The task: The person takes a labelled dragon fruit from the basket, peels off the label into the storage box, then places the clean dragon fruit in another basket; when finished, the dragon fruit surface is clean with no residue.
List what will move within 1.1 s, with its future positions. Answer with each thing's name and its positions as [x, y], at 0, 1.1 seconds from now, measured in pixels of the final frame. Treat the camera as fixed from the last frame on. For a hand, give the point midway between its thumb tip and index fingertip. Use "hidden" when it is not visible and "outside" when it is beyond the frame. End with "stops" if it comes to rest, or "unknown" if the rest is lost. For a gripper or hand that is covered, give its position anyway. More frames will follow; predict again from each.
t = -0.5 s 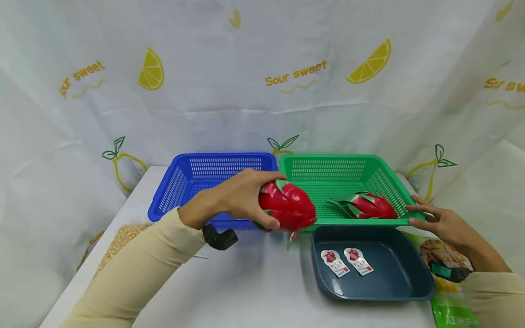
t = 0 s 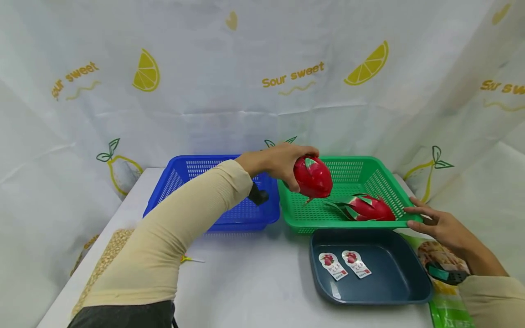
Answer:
red dragon fruit: [313, 178] [314, 206]
left hand: [316, 175] [320, 203]

